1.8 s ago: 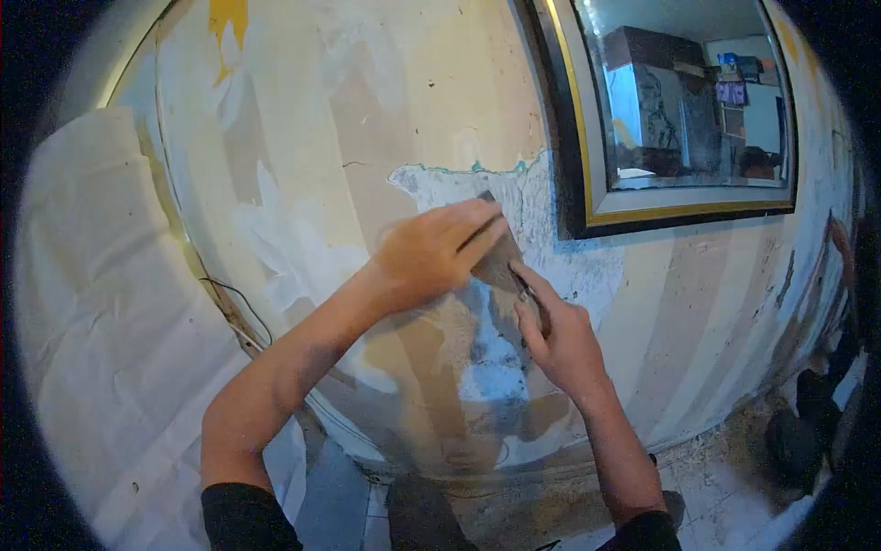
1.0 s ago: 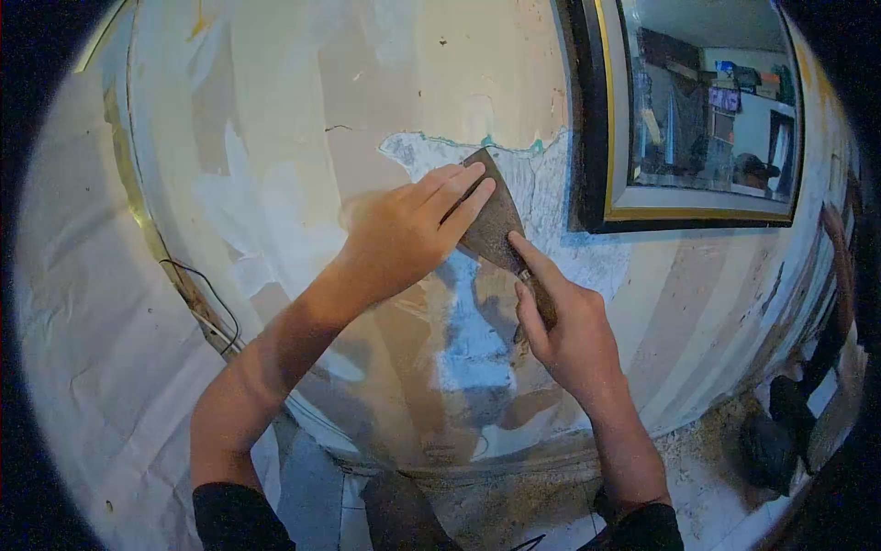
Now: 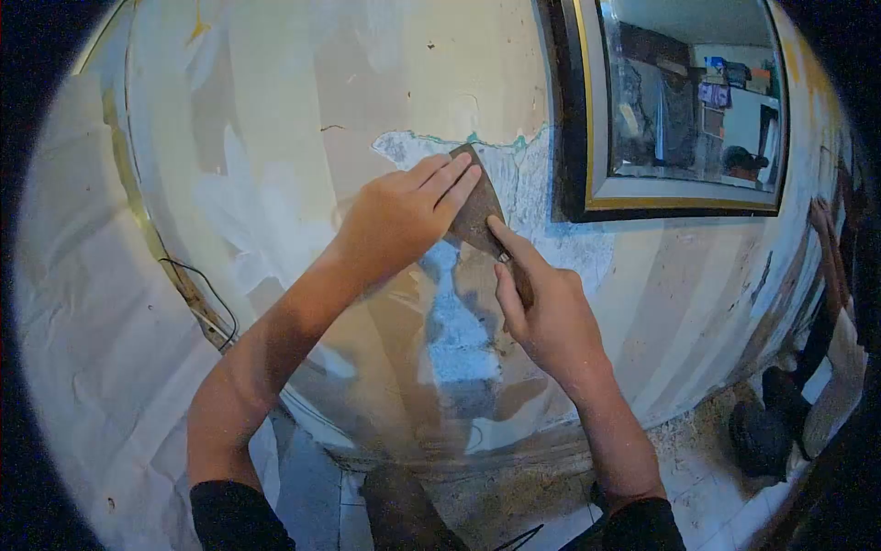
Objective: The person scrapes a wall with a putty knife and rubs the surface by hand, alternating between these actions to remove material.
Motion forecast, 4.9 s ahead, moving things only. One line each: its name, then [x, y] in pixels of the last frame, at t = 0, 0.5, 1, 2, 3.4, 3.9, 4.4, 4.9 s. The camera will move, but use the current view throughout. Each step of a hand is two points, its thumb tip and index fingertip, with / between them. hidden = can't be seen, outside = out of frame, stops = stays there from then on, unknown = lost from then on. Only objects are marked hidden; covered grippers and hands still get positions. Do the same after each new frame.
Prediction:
metal putty knife with wooden handle: [483, 226] [479, 229] [483, 228] [473, 211] [464, 212] [468, 186] [463, 218] [458, 207]
right hand: [500, 278]/[499, 224] [491, 280]/[493, 224] [500, 286]/[501, 230] [481, 261]/[488, 209] [479, 265]/[480, 216] [488, 240]/[485, 190] [472, 261]/[477, 215] [467, 256]/[472, 211]

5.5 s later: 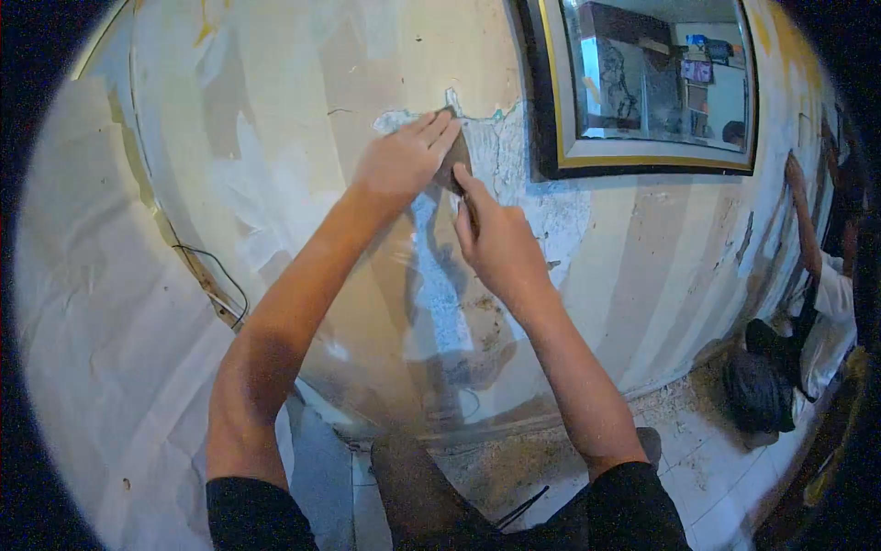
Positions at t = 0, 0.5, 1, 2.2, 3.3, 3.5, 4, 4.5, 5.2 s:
metal putty knife with wooden handle: [450, 174] [449, 182] [445, 157] [438, 165] [440, 182] [438, 183] [436, 162] [437, 185] [437, 166]
left hand: [431, 151]/[451, 120] [425, 160]/[449, 129] [427, 135]/[449, 106] [415, 147]/[439, 113] [416, 163]/[440, 130] [416, 165]/[442, 131] [411, 147]/[436, 116] [419, 160]/[444, 130] [417, 150]/[435, 116]
right hand: [459, 210]/[463, 174] [466, 224]/[462, 184] [458, 196]/[458, 159] [450, 208]/[450, 168] [453, 225]/[449, 186] [450, 227]/[447, 188] [450, 208]/[448, 169] [450, 227]/[449, 191] [448, 208]/[448, 175]

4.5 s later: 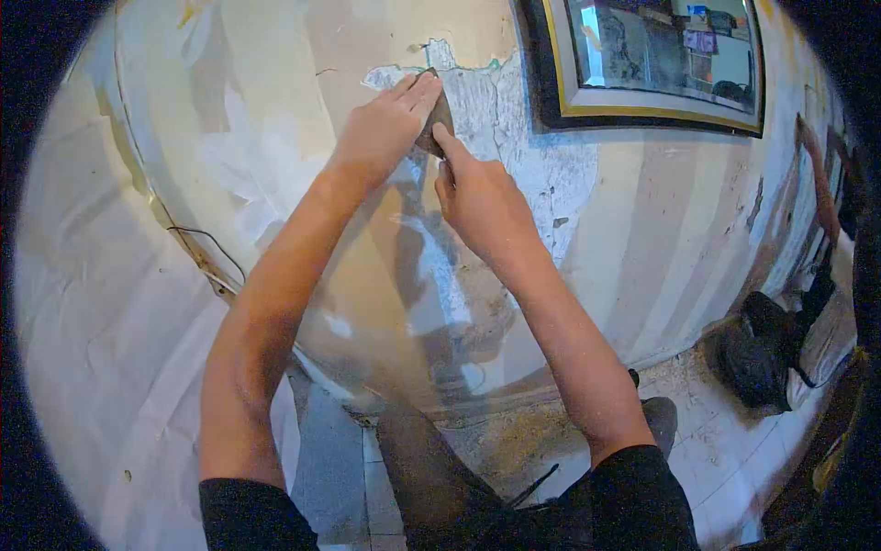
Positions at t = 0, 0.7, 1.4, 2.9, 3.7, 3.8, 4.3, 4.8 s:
metal putty knife with wooden handle: [432, 135] [431, 115] [480, 271] [564, 354] [497, 92] [503, 95] [507, 93] [496, 77]
left hand: [412, 111]/[437, 80] [409, 101]/[426, 66] [443, 207]/[459, 143] [498, 429]/[499, 418] [505, 97]/[508, 66] [514, 96]/[515, 69] [521, 80]/[514, 68] [514, 59]/[503, 54]
right hand: [447, 178]/[445, 140] [444, 157]/[443, 124] [518, 301]/[504, 267] [574, 384]/[578, 363] [519, 113]/[510, 107] [522, 117]/[513, 115] [521, 109]/[512, 107] [515, 94]/[508, 93]

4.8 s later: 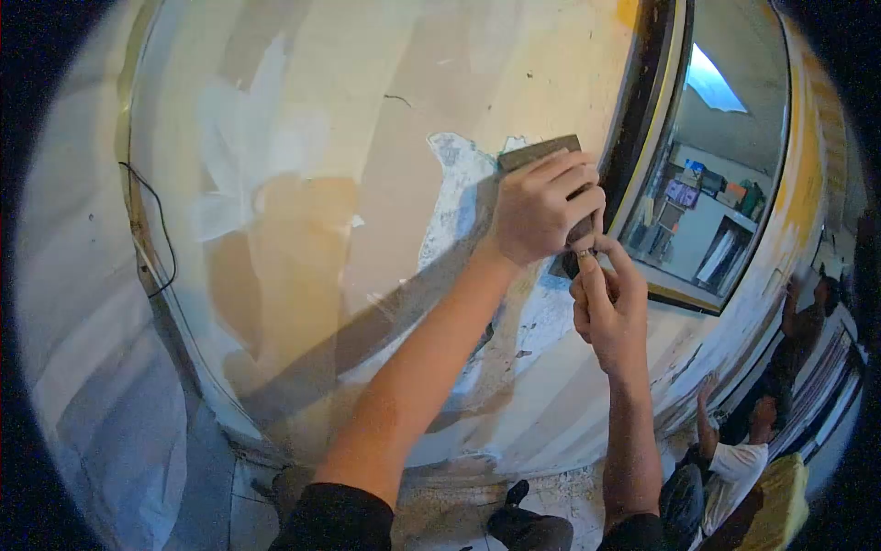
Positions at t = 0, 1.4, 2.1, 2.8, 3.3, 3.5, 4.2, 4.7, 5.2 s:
metal putty knife with wooden handle: [574, 225] [574, 221] [552, 210] [538, 240] [554, 242] [552, 241] [550, 239] [548, 237] [552, 213]
left hand: [597, 215]/[591, 205] [592, 209]/[590, 195] [572, 209]/[574, 190] [566, 244]/[558, 221] [576, 247]/[571, 220] [566, 247]/[569, 216] [568, 249]/[574, 216] [565, 236]/[573, 213] [566, 216]/[573, 194]
right hand: [588, 257]/[578, 248] [593, 256]/[583, 250] [560, 249]/[553, 239] [541, 279]/[535, 266] [556, 277]/[547, 269] [555, 274]/[546, 265] [548, 275]/[542, 263] [544, 275]/[539, 263] [556, 252]/[557, 235]

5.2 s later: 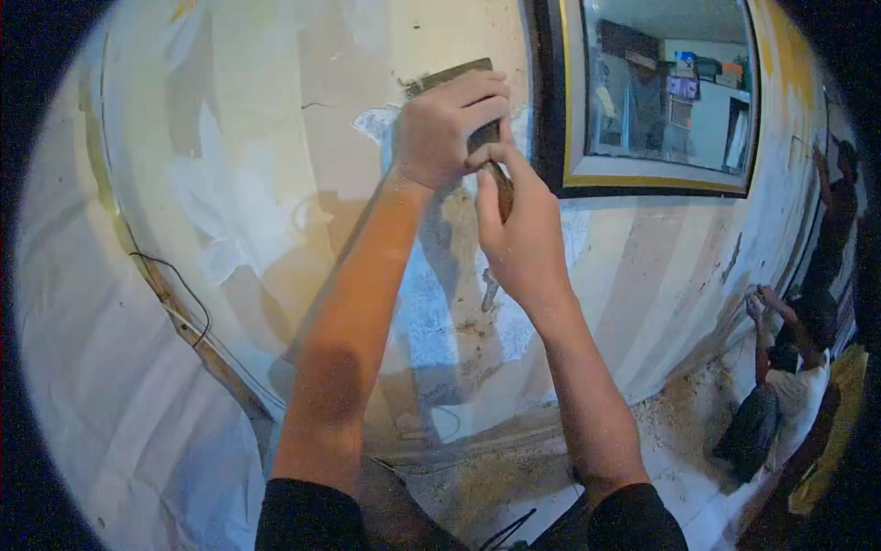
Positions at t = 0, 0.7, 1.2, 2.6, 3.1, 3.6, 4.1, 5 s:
metal putty knife with wooden handle: [479, 141] [486, 150] [489, 145] [474, 147] [461, 137] [566, 477] [534, 467] [519, 469]
left hand: [503, 138]/[500, 114] [508, 147]/[508, 118] [513, 143]/[507, 114] [505, 151]/[491, 121] [504, 147]/[486, 108] [507, 488]/[503, 471] [446, 348]/[442, 328] [430, 186]/[427, 126]
right hand: [487, 176]/[485, 158] [495, 190]/[491, 176] [500, 179]/[493, 170] [492, 184]/[485, 175] [475, 174]/[468, 162] [543, 471]/[550, 468] [542, 470]/[548, 462] [527, 476]/[530, 475]

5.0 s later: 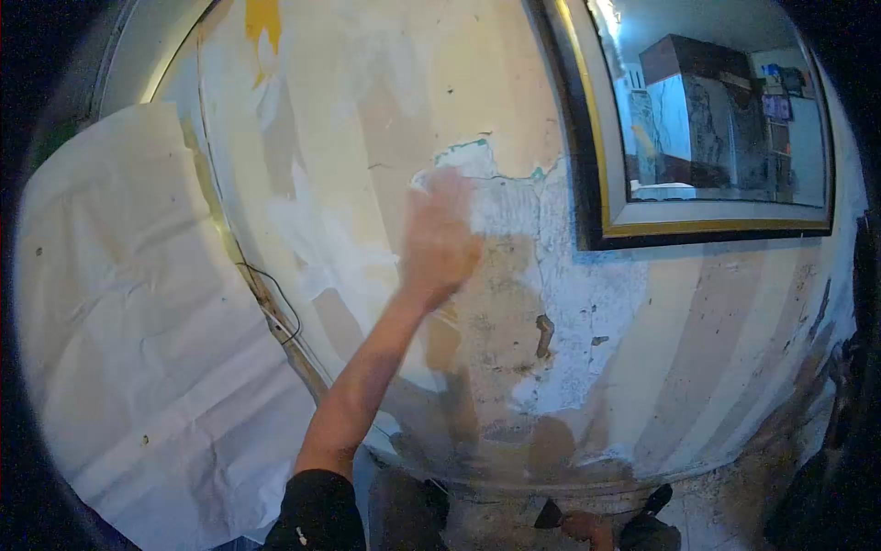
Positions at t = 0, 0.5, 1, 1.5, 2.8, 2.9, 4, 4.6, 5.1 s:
metal putty knife with wooden handle: [556, 518] [568, 523] [562, 497] [525, 446] [474, 201] [474, 202] [486, 200] [457, 197] [460, 199]
left hand: [476, 237]/[467, 183] [512, 361]/[518, 328] [539, 509]/[556, 483] [527, 469]/[521, 423] [519, 468]/[525, 451] [513, 474]/[529, 449] [512, 476]/[523, 466] [517, 482]/[527, 466] [524, 485]/[533, 472]
right hand: [561, 526]/[566, 526] [566, 524]/[572, 525] [572, 509]/[573, 510] [569, 424]/[550, 448] [565, 184]/[544, 226] [569, 182]/[546, 226] [578, 173]/[553, 219] [557, 158]/[532, 202] [555, 162]/[535, 209]

